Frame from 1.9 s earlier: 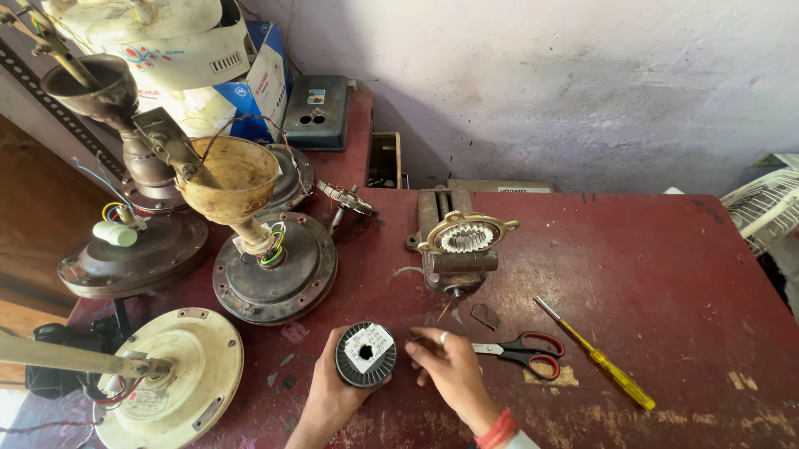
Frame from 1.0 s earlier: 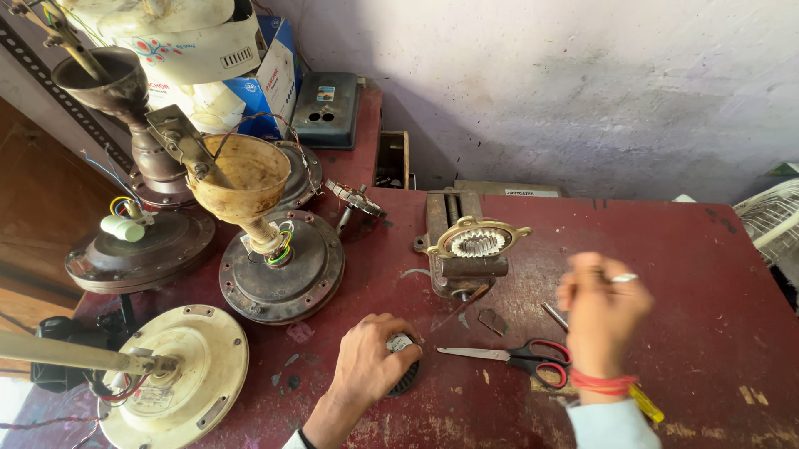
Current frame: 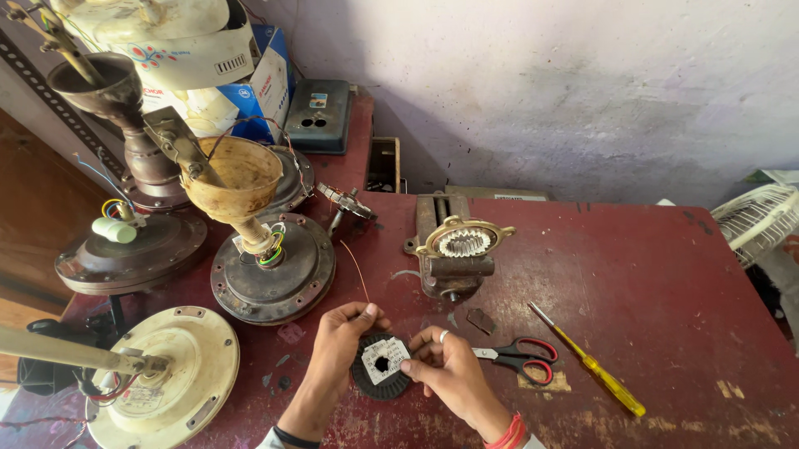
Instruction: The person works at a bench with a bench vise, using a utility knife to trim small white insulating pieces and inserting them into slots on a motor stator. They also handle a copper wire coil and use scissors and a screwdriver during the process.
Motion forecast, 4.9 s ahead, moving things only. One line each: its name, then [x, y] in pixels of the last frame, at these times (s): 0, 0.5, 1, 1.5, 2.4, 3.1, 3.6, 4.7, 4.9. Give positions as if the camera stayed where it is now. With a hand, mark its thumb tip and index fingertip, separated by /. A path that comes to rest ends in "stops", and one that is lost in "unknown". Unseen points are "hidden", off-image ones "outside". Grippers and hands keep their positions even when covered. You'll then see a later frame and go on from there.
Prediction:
black spool of copper wire: [383, 365] [432, 390] [461, 351] [504, 397] [562, 381] [500, 396] stops
thin wire strand with orange sleeve: [357, 269] [360, 276] [351, 299] [215, 272] hidden hidden hidden hidden hidden
left hand: [372, 306]/[382, 317] [370, 326]/[379, 339] [375, 372]/[385, 385] [265, 313]/[275, 321] [238, 321]/[244, 317] [396, 352]/[390, 355] [347, 279]/[354, 295] [369, 296]/[383, 304] [411, 316]/[411, 331]
right hand: [401, 363]/[407, 351] [471, 374]/[459, 371] [509, 352]/[500, 338] [540, 356]/[520, 345] [604, 348]/[582, 335] [473, 361]/[469, 327] [404, 346]/[396, 355] [421, 345]/[425, 317] [402, 341]/[405, 305]

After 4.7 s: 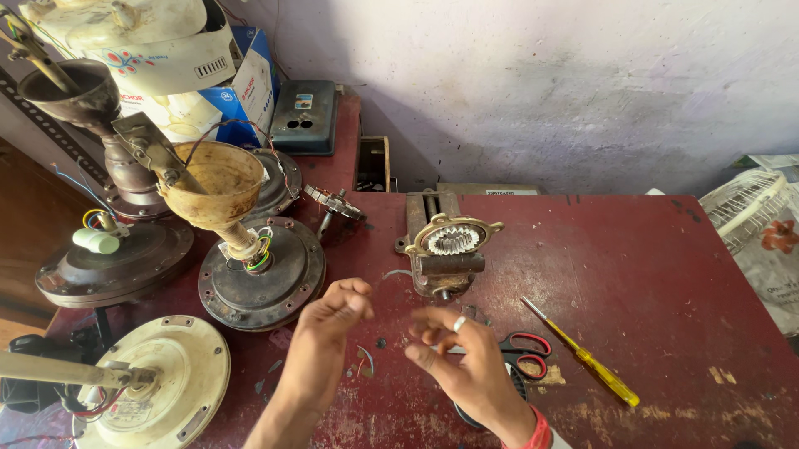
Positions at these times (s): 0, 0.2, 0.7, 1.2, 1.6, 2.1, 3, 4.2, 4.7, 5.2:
left hand: [358, 299]/[372, 307] [401, 318]/[402, 332] [371, 298]/[385, 300] [326, 266]/[334, 275] [397, 273]/[409, 290] [407, 251]/[422, 258] [429, 197]/[440, 237] [452, 261]/[443, 236] stops
right hand: [412, 346]/[415, 318] [392, 343]/[394, 307] [424, 317]/[424, 324] [513, 324]/[511, 321] [424, 310]/[422, 259] [422, 286]/[410, 282] [446, 255]/[442, 268] [465, 254]/[460, 263] [461, 256]/[459, 263] [462, 253]/[467, 254]

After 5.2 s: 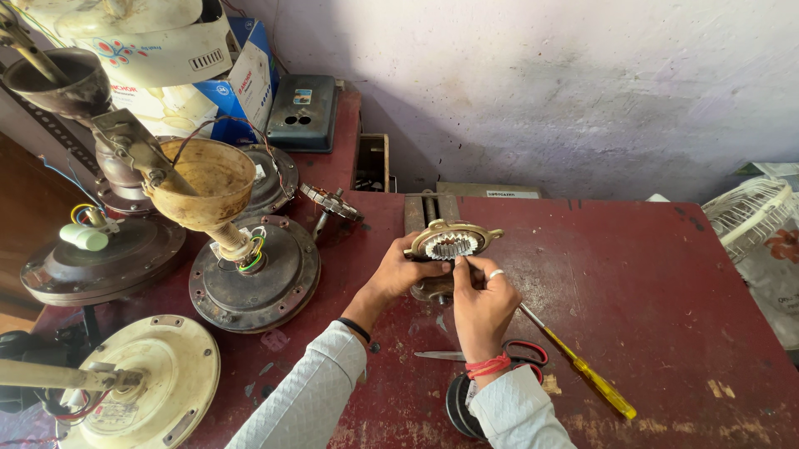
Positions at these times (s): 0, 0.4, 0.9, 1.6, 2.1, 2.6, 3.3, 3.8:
right hand: [460, 259]/[464, 260] [456, 255]/[462, 255] [458, 265]/[462, 267] [454, 269]/[458, 275] [448, 277]/[455, 288] [433, 298]/[441, 304] [450, 267]/[455, 269] [454, 268]/[458, 271]

